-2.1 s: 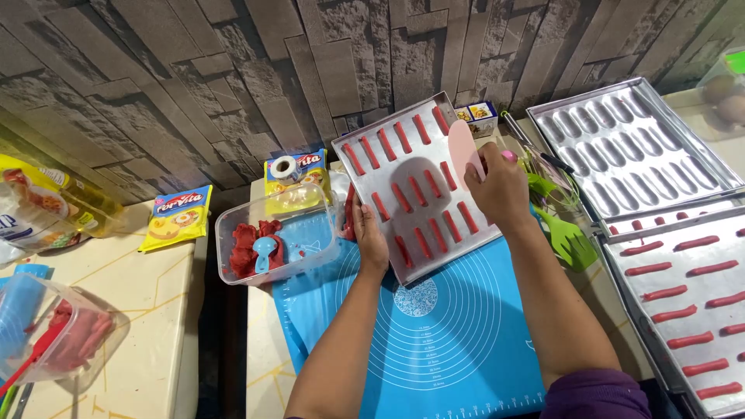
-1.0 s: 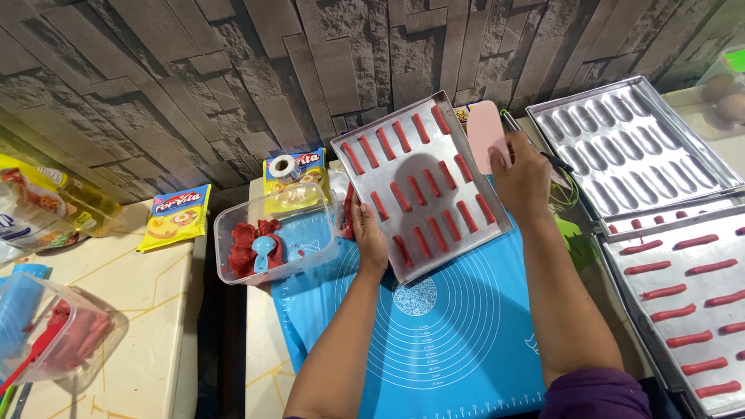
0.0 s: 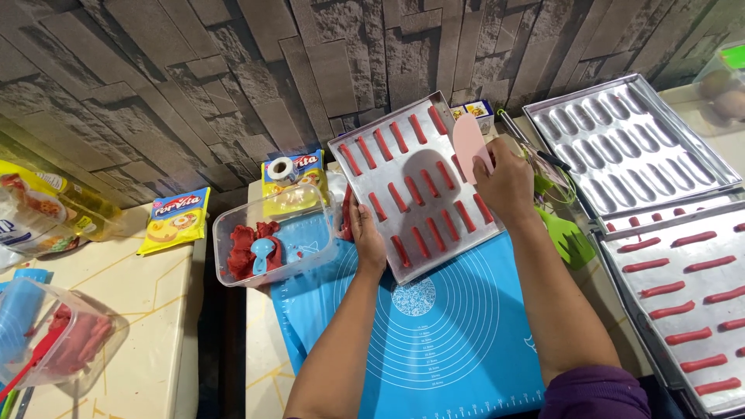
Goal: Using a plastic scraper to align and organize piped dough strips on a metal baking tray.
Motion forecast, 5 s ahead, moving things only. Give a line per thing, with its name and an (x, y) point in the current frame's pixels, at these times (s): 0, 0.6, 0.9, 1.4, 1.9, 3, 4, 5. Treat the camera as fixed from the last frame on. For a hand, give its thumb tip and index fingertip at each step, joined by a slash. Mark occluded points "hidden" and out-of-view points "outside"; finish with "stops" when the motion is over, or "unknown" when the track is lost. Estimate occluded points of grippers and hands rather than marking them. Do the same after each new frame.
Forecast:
metal baking tray with red dough strips: (416, 187) (416, 186) (416, 186) (416, 187) (416, 187) (418, 187) (433, 191) (441, 194)
pink plastic scraper: (470, 145) (463, 146) (470, 143) (466, 146) (468, 148) (472, 154) (477, 126) (479, 116)
left hand: (366, 205)/(355, 186) (367, 206)/(356, 186) (368, 208)/(358, 187) (368, 208)/(356, 187) (367, 208)/(357, 187) (368, 207)/(356, 187) (375, 206)/(370, 183) (382, 212)/(374, 188)
right hand: (476, 159)/(482, 151) (469, 158)/(475, 152) (472, 154)/(483, 150) (471, 160)/(480, 155) (470, 164)/(480, 158) (477, 169)/(487, 160) (489, 148)/(493, 145) (484, 142)/(493, 147)

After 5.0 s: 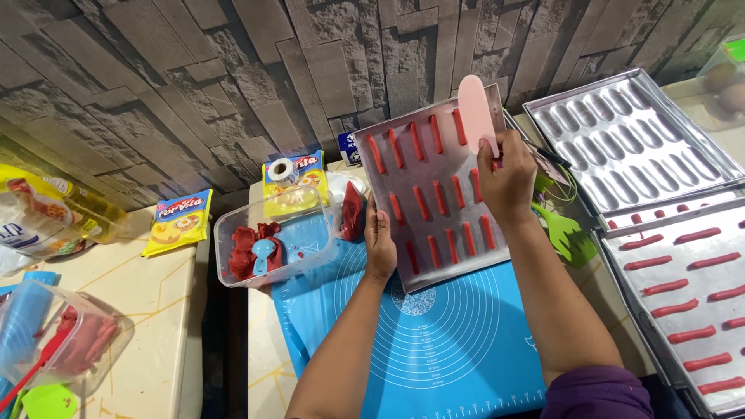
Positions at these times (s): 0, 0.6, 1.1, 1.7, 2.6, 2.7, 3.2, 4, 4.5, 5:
pink plastic scraper: (476, 115) (507, 112) (493, 124) (501, 115) (491, 126) (490, 127) (492, 128) (484, 133) (494, 125) (488, 132)
right hand: (482, 141)/(491, 146) (517, 130)/(523, 138) (502, 140)/(511, 144) (510, 135)/(518, 141) (498, 147)/(507, 147) (498, 149)/(507, 147) (503, 151)/(510, 150) (492, 154)/(499, 153) (506, 147)/(513, 148) (498, 153)/(505, 150)

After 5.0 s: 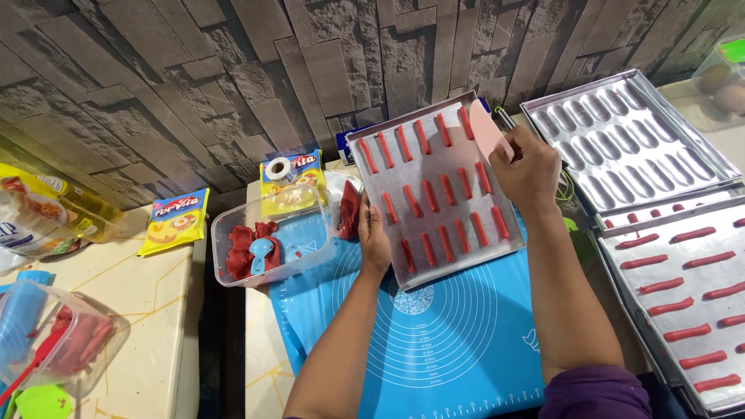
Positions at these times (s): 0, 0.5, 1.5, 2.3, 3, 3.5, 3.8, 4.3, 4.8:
metal baking tray with red dough strips: (433, 192) (434, 191) (433, 195) (451, 195) (469, 195) (466, 195) stops
pink plastic scraper: (487, 132) (482, 126) (428, 149) (416, 174) (437, 177) (440, 179) (436, 178) (431, 190) (432, 192)
left hand: (374, 206)/(368, 182) (375, 207)/(370, 185) (373, 210)/(367, 188) (393, 221)/(386, 192) (408, 234)/(400, 200) (407, 232)/(398, 199) (407, 231)/(399, 199) (401, 227)/(393, 196) (401, 225)/(391, 195)
right hand: (497, 152)/(503, 149) (493, 145)/(499, 144) (447, 169)/(449, 151) (436, 176)/(435, 175) (455, 186)/(460, 171) (457, 192)/(460, 174) (448, 192)/(453, 173) (439, 199)/(444, 183) (437, 201)/(442, 186)

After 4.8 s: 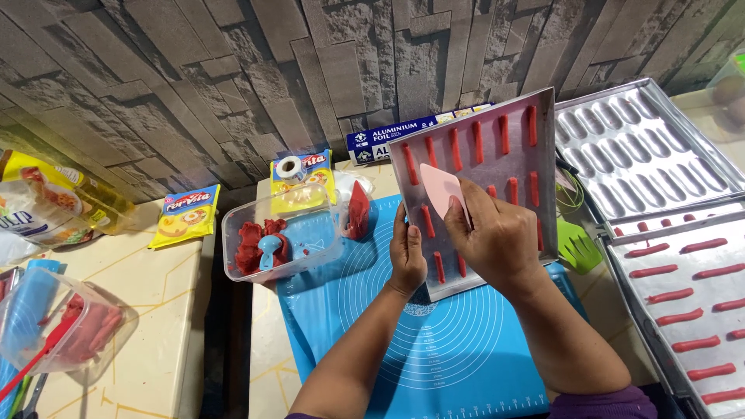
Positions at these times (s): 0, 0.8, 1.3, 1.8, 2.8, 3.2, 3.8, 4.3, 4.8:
pink plastic scraper: (443, 193) (465, 182) (454, 190) (460, 184) (474, 178) (476, 170) (492, 157) (492, 162) (489, 171)
right hand: (448, 202)/(453, 188) (479, 190)/(483, 177) (464, 193)/(471, 181) (472, 188)/(477, 174) (488, 182)/(490, 172) (491, 174)/(494, 162) (506, 161)/(507, 150) (508, 167)/(507, 154) (502, 172)/(505, 160)

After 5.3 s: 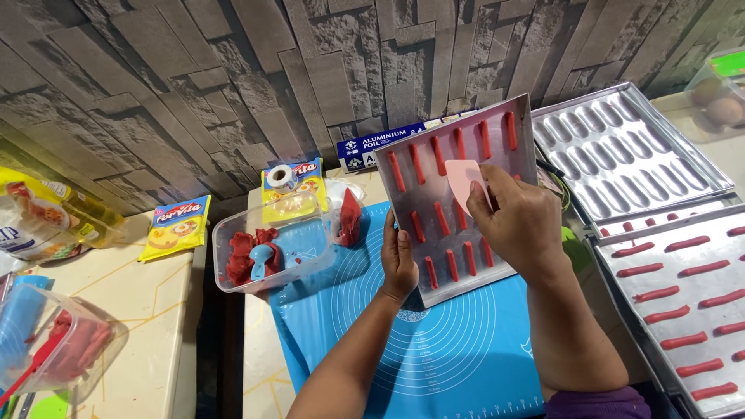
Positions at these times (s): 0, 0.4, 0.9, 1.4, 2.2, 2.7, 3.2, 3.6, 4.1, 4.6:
pink plastic scraper: (467, 185) (473, 180) (478, 177) (487, 173) (491, 150) (492, 147) (490, 149) (488, 149) (489, 164) (486, 172)
right hand: (478, 184)/(478, 174) (485, 180)/(491, 171) (495, 176)/(497, 167) (507, 170)/(505, 160) (506, 153)/(507, 138) (506, 147)/(512, 141) (501, 153)/(508, 167) (488, 157)/(507, 177) (498, 167)/(511, 186) (493, 177)/(507, 191)

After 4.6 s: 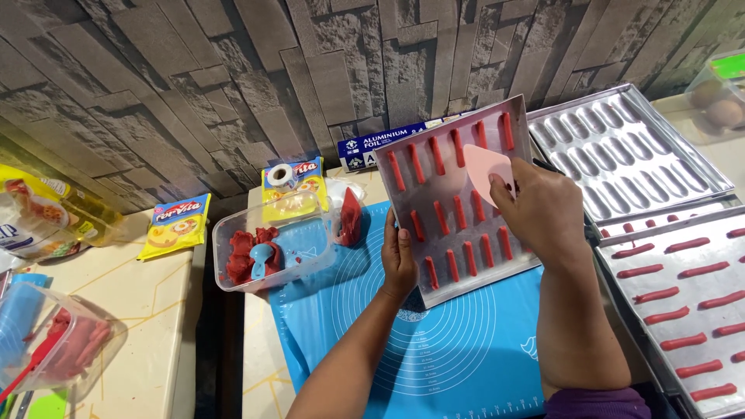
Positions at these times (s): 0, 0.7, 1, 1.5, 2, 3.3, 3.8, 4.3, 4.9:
pink plastic scraper: (488, 172) (485, 165) (483, 175) (512, 154) (507, 159) (513, 153) (521, 148) (521, 152) (544, 133)
right hand: (494, 177)/(508, 191) (491, 173)/(505, 177) (488, 181)/(507, 187) (518, 161)/(533, 169) (512, 164)/(528, 162) (518, 159)/(534, 165) (526, 153)/(542, 158) (529, 155)/(543, 163) (554, 127)/(570, 149)

